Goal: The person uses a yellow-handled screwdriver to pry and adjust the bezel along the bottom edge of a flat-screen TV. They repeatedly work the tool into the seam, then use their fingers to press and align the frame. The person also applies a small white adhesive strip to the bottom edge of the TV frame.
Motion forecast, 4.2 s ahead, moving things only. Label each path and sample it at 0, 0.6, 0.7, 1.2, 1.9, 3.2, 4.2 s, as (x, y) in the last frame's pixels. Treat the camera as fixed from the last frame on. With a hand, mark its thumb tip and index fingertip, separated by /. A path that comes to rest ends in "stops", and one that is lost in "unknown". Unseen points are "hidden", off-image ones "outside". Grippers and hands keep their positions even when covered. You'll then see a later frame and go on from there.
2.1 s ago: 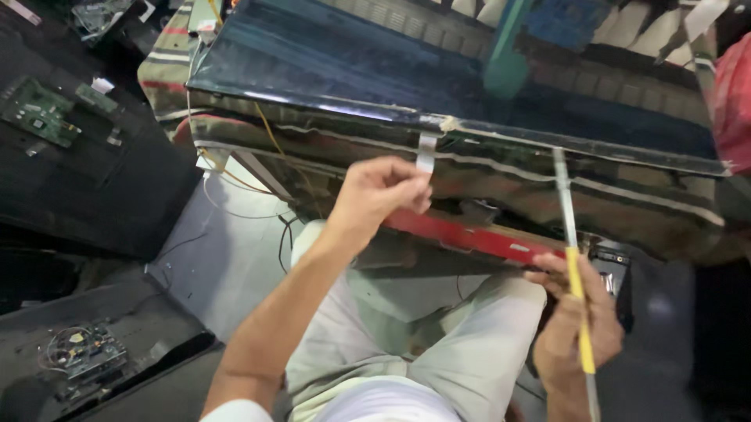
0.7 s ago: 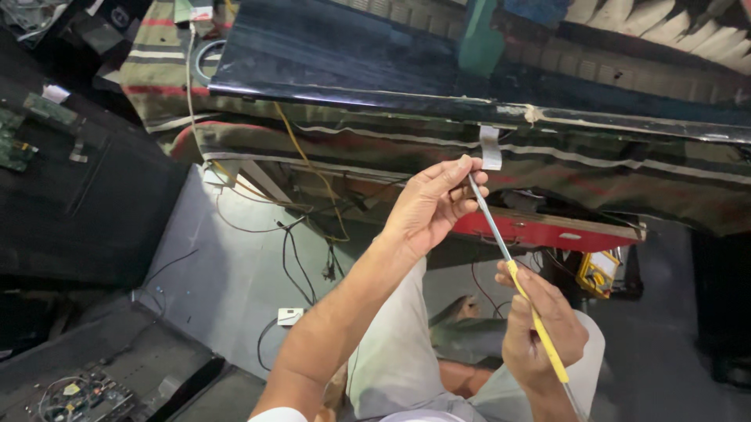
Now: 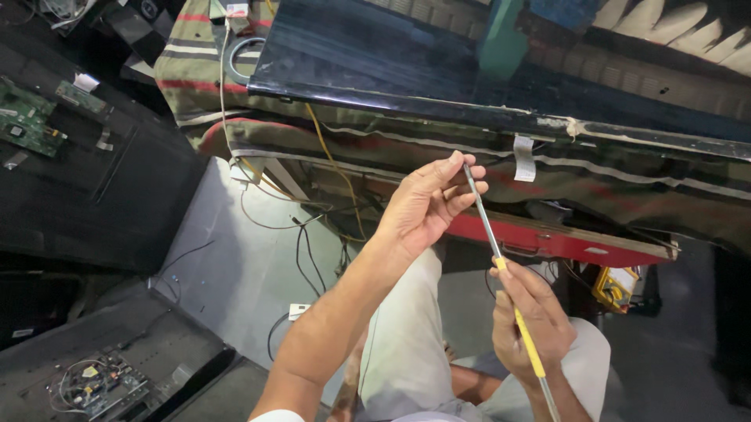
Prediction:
yellow-handled screwdriver: (520, 318) (502, 319) (496, 318) (471, 294) (443, 273) (441, 265) (438, 259)
left hand: (450, 157)/(468, 160) (436, 153)/(453, 157) (433, 153)/(450, 157) (422, 134)/(443, 139) (417, 121)/(439, 122) (405, 96)/(427, 117) (409, 97)/(430, 118)
right hand: (504, 288)/(505, 269) (485, 284)/(482, 271) (481, 284)/(477, 270) (458, 261)/(458, 246) (435, 243)/(433, 228) (434, 236)/(431, 219) (430, 229)/(428, 213)

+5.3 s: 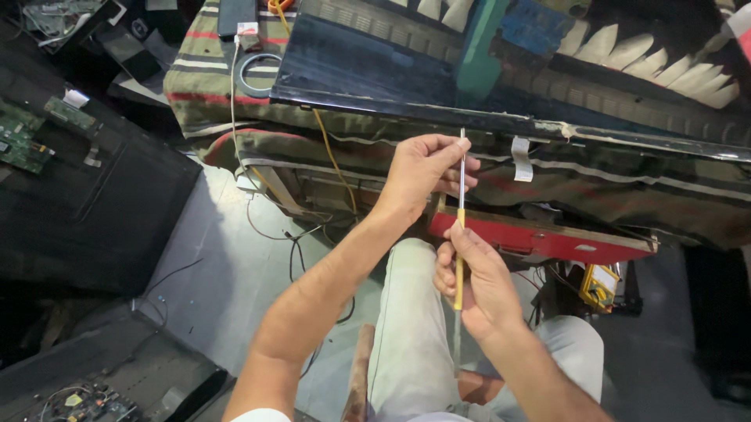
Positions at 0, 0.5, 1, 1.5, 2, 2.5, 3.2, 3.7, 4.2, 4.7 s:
yellow-handled screwdriver: (459, 260) (450, 257) (448, 256) (444, 253) (441, 251) (443, 250) (440, 248) (449, 248) (455, 249) (462, 250)
left hand: (462, 142)/(468, 148) (449, 136)/(456, 106) (450, 134)/(456, 110) (447, 134)/(453, 111) (445, 130)/(450, 109) (440, 131)/(445, 111) (438, 130)/(442, 110) (437, 131)/(441, 110) (409, 147)/(399, 136) (440, 121)/(439, 126)
right hand: (463, 229)/(449, 236) (462, 223)/(439, 228) (463, 215)/(440, 226) (458, 211)/(440, 221) (456, 199)/(439, 213) (454, 195)/(438, 204) (452, 179)/(437, 191) (453, 169)/(444, 178) (457, 166)/(447, 174) (464, 164)/(450, 171)

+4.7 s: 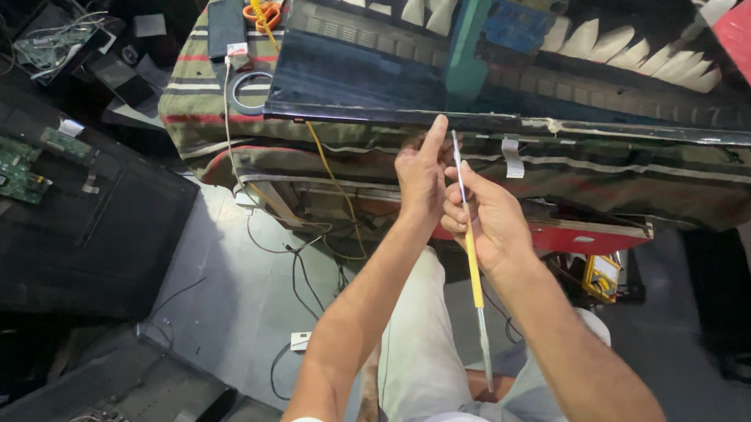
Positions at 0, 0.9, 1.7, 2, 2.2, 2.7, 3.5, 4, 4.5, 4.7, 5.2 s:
yellow-handled screwdriver: (473, 258) (474, 258) (477, 257) (475, 256) (474, 257) (475, 255) (469, 255) (480, 254) (466, 255) (468, 257) (475, 277)
left hand: (439, 122)/(438, 127) (442, 112)/(439, 117) (440, 116)/(434, 120) (438, 112)/(435, 124) (438, 114)/(434, 127) (437, 113)/(435, 127) (434, 117)/(433, 134) (433, 116)/(436, 140) (434, 120)/(436, 144) (434, 119)/(436, 144) (431, 135)/(438, 139)
right hand: (468, 165)/(453, 173) (461, 155)/(451, 167) (464, 143)/(452, 158) (462, 142)/(449, 155) (460, 141)/(447, 156) (466, 136)/(447, 151) (453, 136)/(443, 149) (459, 133)/(445, 147) (457, 131)/(442, 145) (458, 134)/(444, 149) (462, 159)/(449, 174)

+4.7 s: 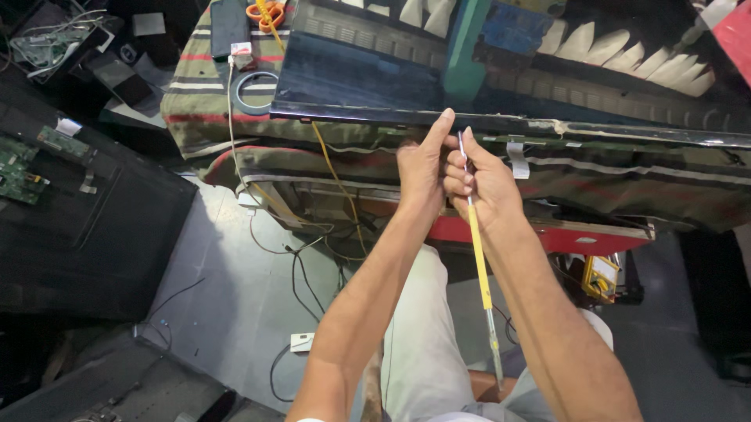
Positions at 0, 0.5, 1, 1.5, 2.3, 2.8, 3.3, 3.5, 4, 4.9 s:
yellow-handled screwdriver: (480, 258) (488, 279) hidden hidden hidden (487, 272) (513, 326) (513, 325) (505, 310) (351, 294)
left hand: (447, 113)/(448, 139) (442, 130)/(448, 135) (444, 134)/(445, 132) (438, 131)/(441, 132) (430, 124)/(432, 133) (439, 127)/(442, 124) (449, 125)/(452, 124) (452, 125)/(455, 123) (452, 130)/(456, 129) (306, 193)/(309, 185)
right hand: (470, 129)/(455, 145) (475, 155)/(460, 170) (460, 139)/(473, 129) (453, 135)/(455, 126) (445, 132)/(453, 127) (461, 175)/(468, 178) (494, 227)/(499, 230) (494, 225)/(499, 227) (492, 208)/(495, 208) (319, 180)/(318, 188)

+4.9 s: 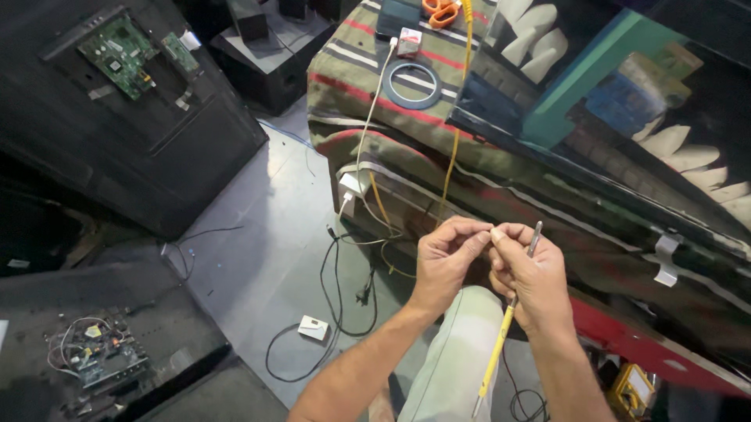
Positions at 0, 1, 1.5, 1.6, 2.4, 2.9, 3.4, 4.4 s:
yellow-handled screwdriver: (498, 347) (452, 382) (453, 322) (449, 322) (476, 329) (470, 330) (449, 305) (416, 266)
left hand: (483, 237)/(488, 231) (417, 166)/(424, 157) (408, 179)/(417, 164) (407, 179)/(416, 166) (412, 189)/(428, 181) (416, 188)/(432, 180) (403, 142)/(418, 139) (432, 110)/(437, 94)
right hand: (502, 232)/(495, 237) (441, 327)/(432, 328) (451, 266)/(437, 256) (443, 263)/(427, 254) (451, 271)/(438, 261) (448, 269)/(436, 265) (448, 247)/(436, 245) (428, 200)/(414, 207)

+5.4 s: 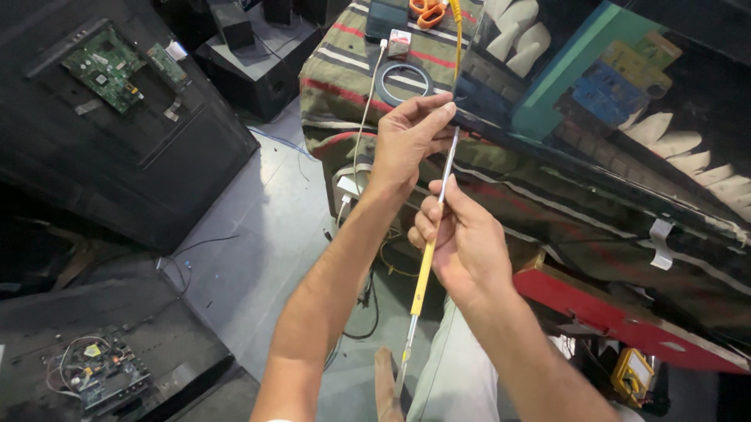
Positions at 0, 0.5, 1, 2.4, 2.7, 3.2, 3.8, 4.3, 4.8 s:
yellow-handled screwdriver: (426, 264) (410, 258) (412, 256) (418, 255) (423, 257) (422, 251) (439, 250) (485, 392) (502, 411)
left hand: (445, 109)/(449, 97) (444, 105)/(446, 98) (443, 96)/(446, 97) (450, 91)/(447, 94) (441, 91)/(440, 97) (454, 101)/(455, 95) (452, 102)/(453, 99) (452, 113)/(453, 126) (467, 118)/(463, 133)
right hand: (454, 180)/(435, 189) (452, 163)/(431, 174) (453, 154)/(432, 168) (458, 148)/(439, 155) (457, 146)/(442, 153) (459, 142)/(441, 148) (463, 137)/(449, 145) (477, 286)/(464, 293) (497, 331)/(481, 332)

